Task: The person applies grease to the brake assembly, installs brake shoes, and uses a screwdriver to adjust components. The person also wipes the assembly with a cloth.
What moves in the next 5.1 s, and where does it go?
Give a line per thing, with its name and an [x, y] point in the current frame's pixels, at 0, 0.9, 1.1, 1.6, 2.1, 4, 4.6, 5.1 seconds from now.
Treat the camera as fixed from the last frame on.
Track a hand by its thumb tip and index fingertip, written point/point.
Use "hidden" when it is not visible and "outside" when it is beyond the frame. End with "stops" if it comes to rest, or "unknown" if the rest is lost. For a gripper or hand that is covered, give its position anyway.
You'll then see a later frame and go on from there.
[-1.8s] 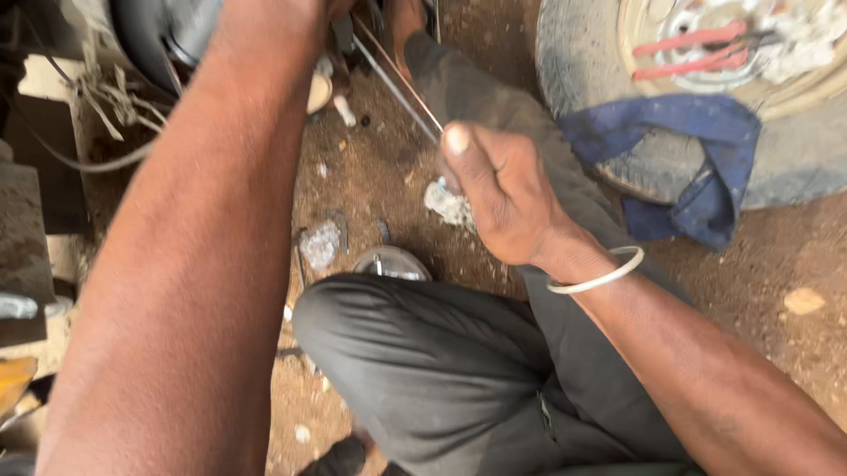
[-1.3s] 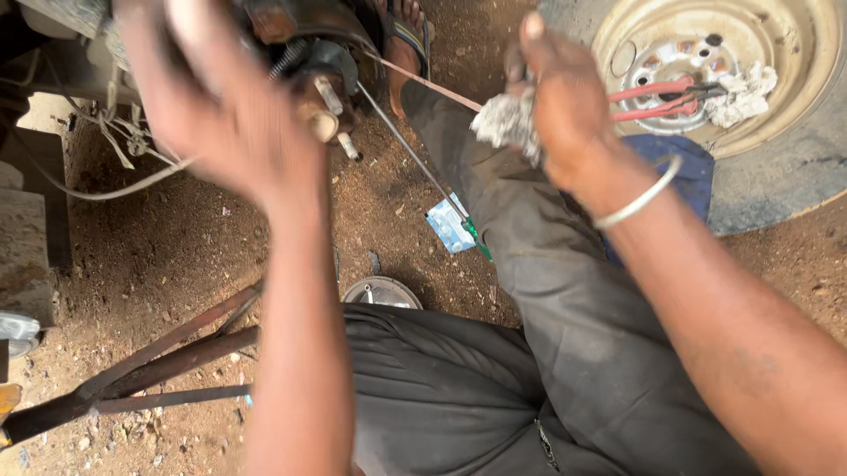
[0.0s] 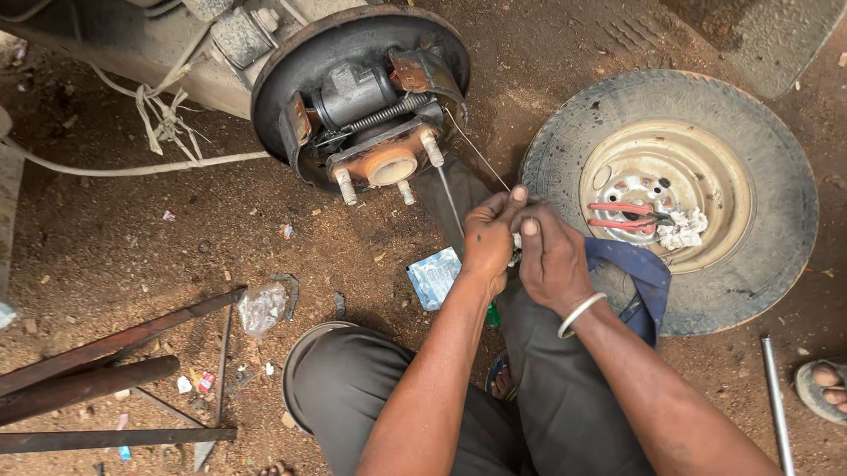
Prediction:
green-handled screwdriver: [459, 227] [459, 227] [459, 227] [480, 245] [473, 235] [481, 269] [486, 378] outside
crumpled white cloth rag: [517, 242] [508, 299] [587, 304] [591, 360] [580, 348] [505, 362] outside outside
thin metal wire hook: [482, 155] [452, 211] [443, 180] [411, 76] hidden hidden hidden hidden
left hand: [518, 188]/[532, 201] [446, 269]/[467, 249] [475, 234]/[503, 223] [374, 5]/[388, 69] [423, 14]/[406, 69] unknown
right hand: [529, 219]/[520, 224] [533, 270]/[505, 254] [616, 273]/[588, 254] [595, 303]/[570, 298] [585, 300]/[563, 297] [487, 314]/[485, 312] [491, 439]/[497, 453] outside

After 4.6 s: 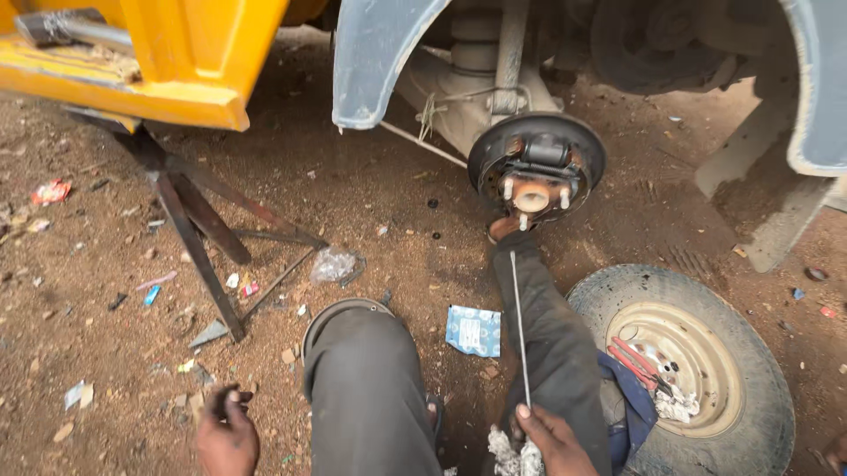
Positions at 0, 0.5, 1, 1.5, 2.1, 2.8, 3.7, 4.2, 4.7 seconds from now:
green-handled screwdriver: [525, 377] [501, 322] [466, 299] [484, 332] [503, 306] stops
crumpled white cloth rag: [515, 454] [508, 431] [666, 244] [581, 160] [581, 160] [582, 168] [576, 167] [580, 177] [448, 296]
left hand: [233, 400]/[234, 390] [279, 329]/[285, 313] [470, 283]/[473, 277] [500, 268]/[487, 271] [507, 259]/[501, 259] [510, 261]/[503, 261] [508, 252]/[502, 252] [503, 246]/[498, 244] [427, 215]/[422, 213]
right hand: [521, 409]/[513, 432] [497, 369]/[500, 315] [715, 206]/[675, 212] [591, 181]/[572, 162] [582, 180]/[574, 169] [583, 182]/[581, 171] [576, 180]/[580, 156] [593, 204]/[580, 177] [465, 298]/[454, 289]

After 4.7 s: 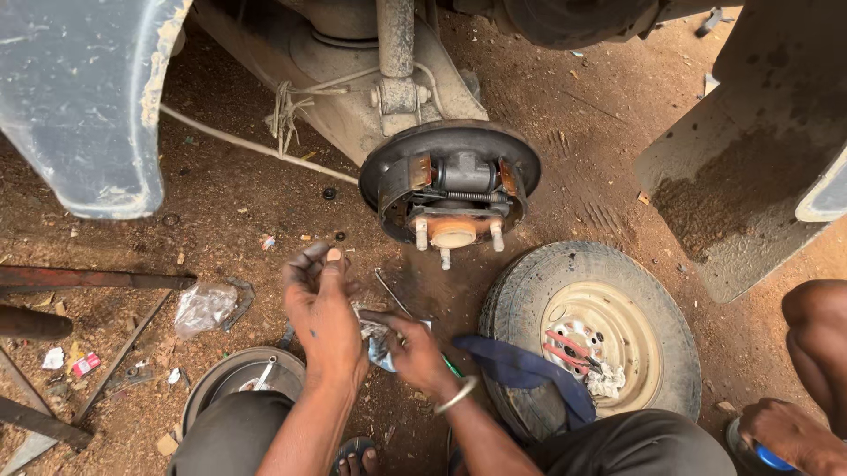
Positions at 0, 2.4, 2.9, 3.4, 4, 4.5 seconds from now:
crumpled white cloth rag: [372, 333] [410, 215] [482, 313] [405, 213] [439, 281] [405, 210]
left hand: [335, 256]/[327, 247] [433, 239]/[430, 219] [471, 326]/[480, 292] [403, 247]/[415, 212] [425, 309]/[430, 290] [396, 231]/[385, 200]

